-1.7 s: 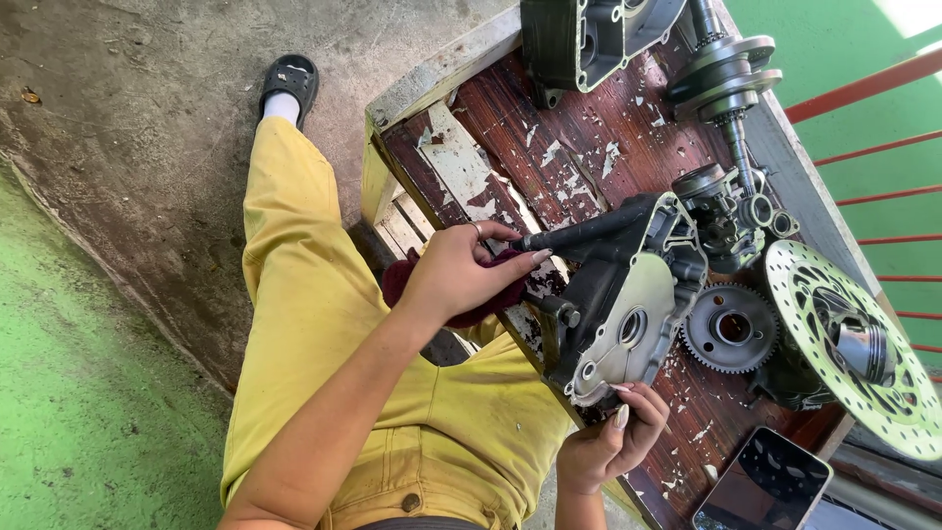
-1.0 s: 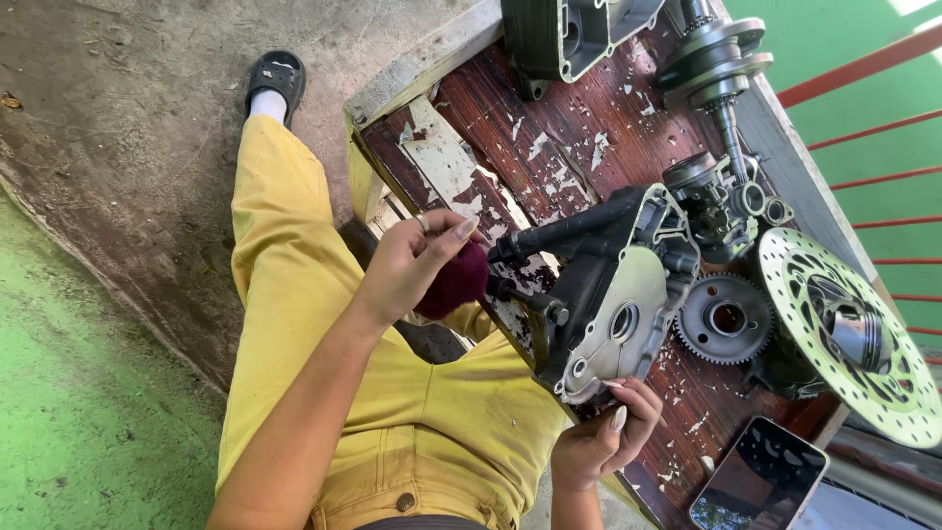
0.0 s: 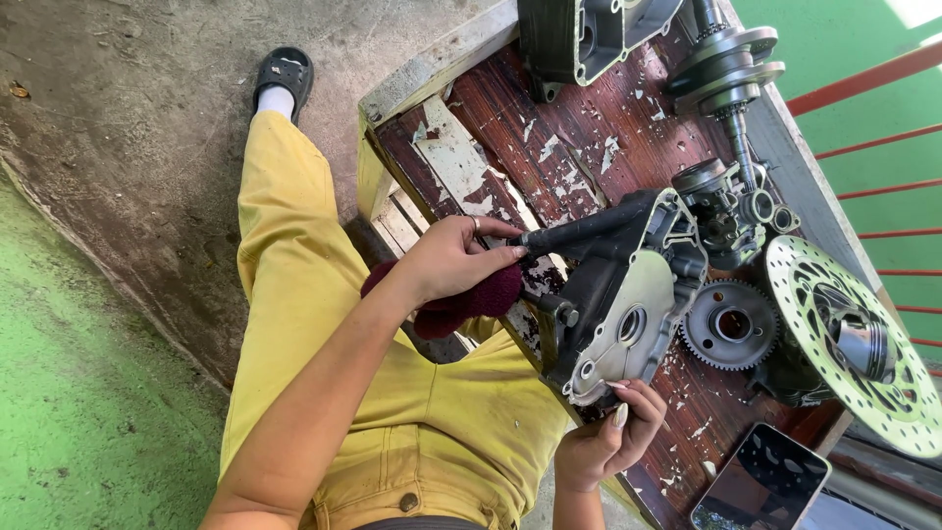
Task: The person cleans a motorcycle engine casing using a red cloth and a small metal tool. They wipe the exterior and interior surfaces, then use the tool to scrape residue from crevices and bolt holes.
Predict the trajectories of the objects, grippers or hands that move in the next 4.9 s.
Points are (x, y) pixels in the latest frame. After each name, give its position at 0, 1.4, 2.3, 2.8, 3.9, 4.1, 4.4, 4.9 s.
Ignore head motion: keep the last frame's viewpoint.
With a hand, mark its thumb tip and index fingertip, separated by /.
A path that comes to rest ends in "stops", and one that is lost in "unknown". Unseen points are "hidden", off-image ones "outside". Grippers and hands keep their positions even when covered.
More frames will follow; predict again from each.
left hand: (514, 258)/(520, 243) (515, 253)/(519, 238) (524, 257)/(516, 237) (520, 252)/(520, 237) (527, 254)/(513, 241) (517, 250)/(518, 241) (520, 252)/(516, 239) (534, 251)/(516, 243)

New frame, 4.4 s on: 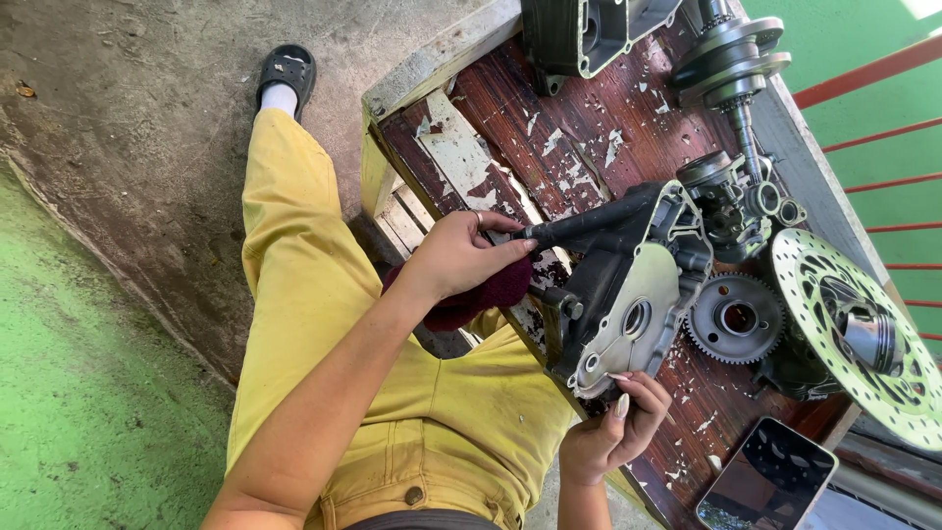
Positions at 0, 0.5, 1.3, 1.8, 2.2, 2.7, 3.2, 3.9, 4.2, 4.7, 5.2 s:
dark red cloth: (478, 296) (481, 295) (446, 301) (459, 312) (463, 321) (460, 306) (468, 277) (477, 275) (474, 280) (476, 278) (484, 275)
left hand: (524, 248)/(520, 236) (538, 248)/(520, 240) (469, 267)/(490, 235) (494, 280)/(505, 268) (501, 295)/(511, 288) (499, 269)/(510, 262) (510, 243)/(518, 238) (519, 243)/(518, 240) (520, 242)/(517, 244) (524, 243)/(516, 241) (526, 240)/(523, 239)

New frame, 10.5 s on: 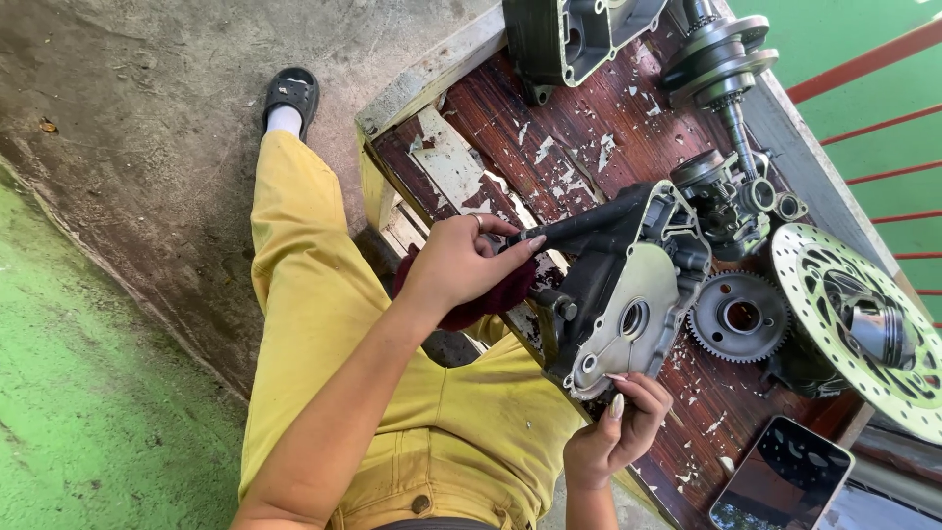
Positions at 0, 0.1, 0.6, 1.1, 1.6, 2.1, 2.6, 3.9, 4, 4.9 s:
dark red cloth: (483, 299) (479, 297) (483, 296) (482, 296) (485, 297) (483, 298) (480, 297) (405, 271) (400, 273) (403, 279)
left hand: (533, 248)/(512, 247) (524, 250)/(514, 245) (519, 253)/(517, 242) (521, 260)/(513, 251) (523, 258)/(512, 250) (525, 259)/(512, 250) (500, 255)/(502, 241) (514, 278)/(507, 242) stops

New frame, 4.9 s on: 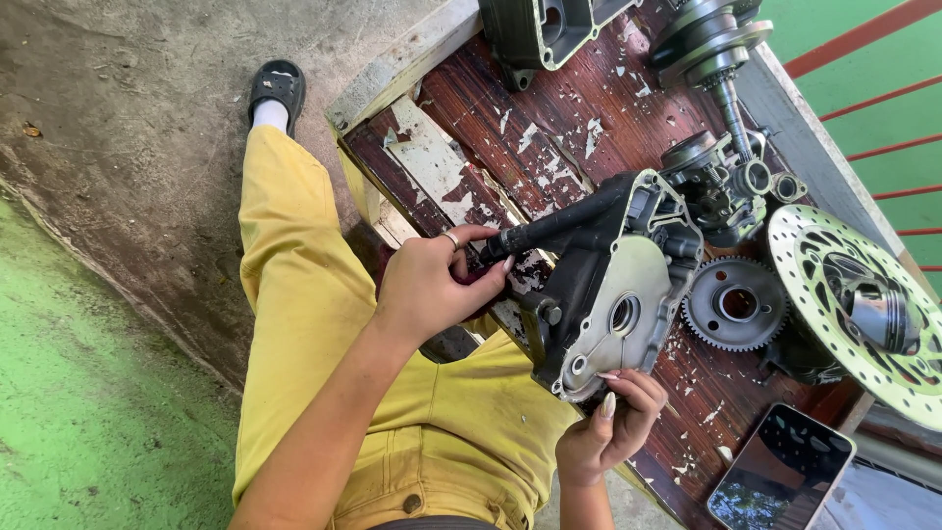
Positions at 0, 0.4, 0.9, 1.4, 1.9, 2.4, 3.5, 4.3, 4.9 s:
dark red cloth: (387, 280) (377, 266) (383, 276) (499, 172) (443, 187) (452, 192) (385, 200) (468, 247) (491, 239)
left hand: (502, 271)/(493, 242) (516, 266)/(491, 244) (523, 261)/(492, 249) (525, 238)/(529, 217) (437, 188)/(427, 156) (445, 185)/(432, 174) (410, 240)/(403, 190) (466, 251)/(490, 187) (483, 292)/(534, 260)

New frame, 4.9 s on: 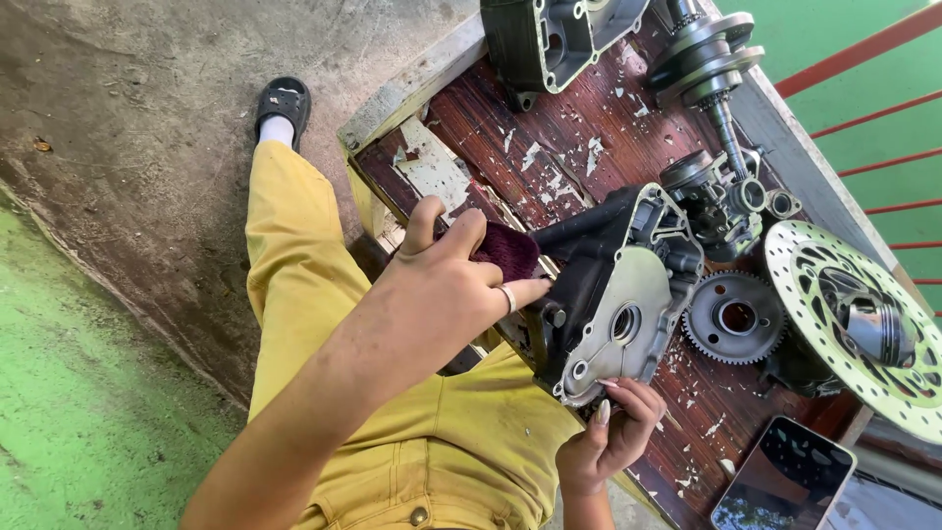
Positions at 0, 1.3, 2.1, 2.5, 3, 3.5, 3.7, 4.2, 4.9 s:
black and silver engine casing cover: (612, 296) (612, 298) (613, 313) (617, 311) (611, 313) (610, 312) (613, 312) (584, 319) (578, 309)
dark red cloth: (500, 250) (453, 240) (478, 261) (371, 286) (465, 357) (439, 352) (449, 357) (431, 356) (431, 349)
left hand: (492, 302)/(541, 272) (525, 272)/(518, 242) (506, 239)/(516, 220) (370, 222)/(435, 214) (509, 288)/(523, 263) (509, 288)/(522, 260) (514, 283)/(519, 262) (497, 290)/(492, 271) (490, 277)/(483, 261)
right hand: (603, 409)/(607, 393) (601, 410)/(606, 392) (612, 416)/(611, 401) (613, 421)/(614, 402) (608, 423)/(611, 404) (609, 418)/(611, 404) (609, 416)/(610, 404) (719, 424)/(721, 406) (900, 244)/(907, 232)

